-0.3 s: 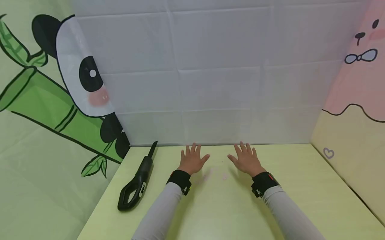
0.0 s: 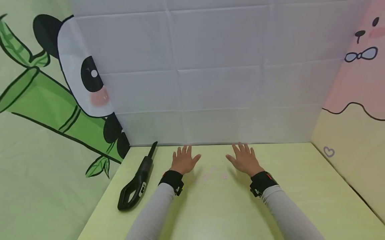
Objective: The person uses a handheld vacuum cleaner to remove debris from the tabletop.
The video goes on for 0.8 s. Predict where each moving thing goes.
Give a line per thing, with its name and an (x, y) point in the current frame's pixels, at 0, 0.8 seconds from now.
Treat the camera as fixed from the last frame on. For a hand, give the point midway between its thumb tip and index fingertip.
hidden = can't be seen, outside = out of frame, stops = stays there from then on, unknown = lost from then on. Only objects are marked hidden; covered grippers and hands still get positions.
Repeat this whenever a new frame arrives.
black handheld vacuum cleaner: (140, 179) (149, 155)
left hand: (189, 150) (143, 159)

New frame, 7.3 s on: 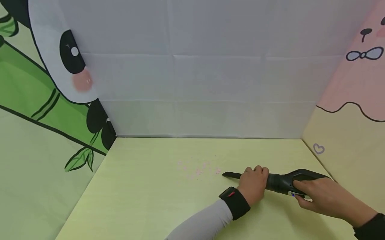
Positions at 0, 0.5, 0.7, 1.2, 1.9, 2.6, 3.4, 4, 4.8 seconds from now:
black handheld vacuum cleaner: (279, 183) (275, 181) (276, 182) (275, 186) (269, 173) (274, 162) (272, 161) (269, 156) (269, 151)
left hand: (256, 180) (253, 177) (253, 179) (253, 184) (247, 172) (253, 163) (251, 162) (248, 157) (249, 152)
right hand: (292, 196) (287, 192) (288, 194) (290, 198) (281, 184) (286, 171) (282, 170) (278, 165) (279, 159)

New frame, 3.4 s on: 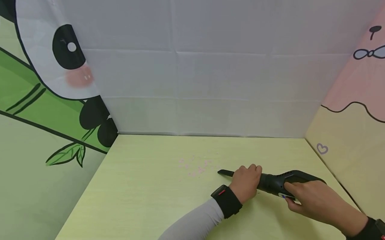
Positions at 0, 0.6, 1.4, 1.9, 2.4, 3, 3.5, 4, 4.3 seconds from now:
black handheld vacuum cleaner: (273, 184) (270, 177) (271, 171) (274, 171) (271, 161) (261, 157) (263, 157) (258, 158) (255, 159)
left hand: (249, 180) (247, 174) (249, 168) (252, 172) (251, 166) (241, 162) (242, 163) (239, 164) (236, 164)
right hand: (282, 197) (279, 190) (281, 183) (286, 183) (285, 168) (273, 164) (274, 164) (270, 165) (266, 165)

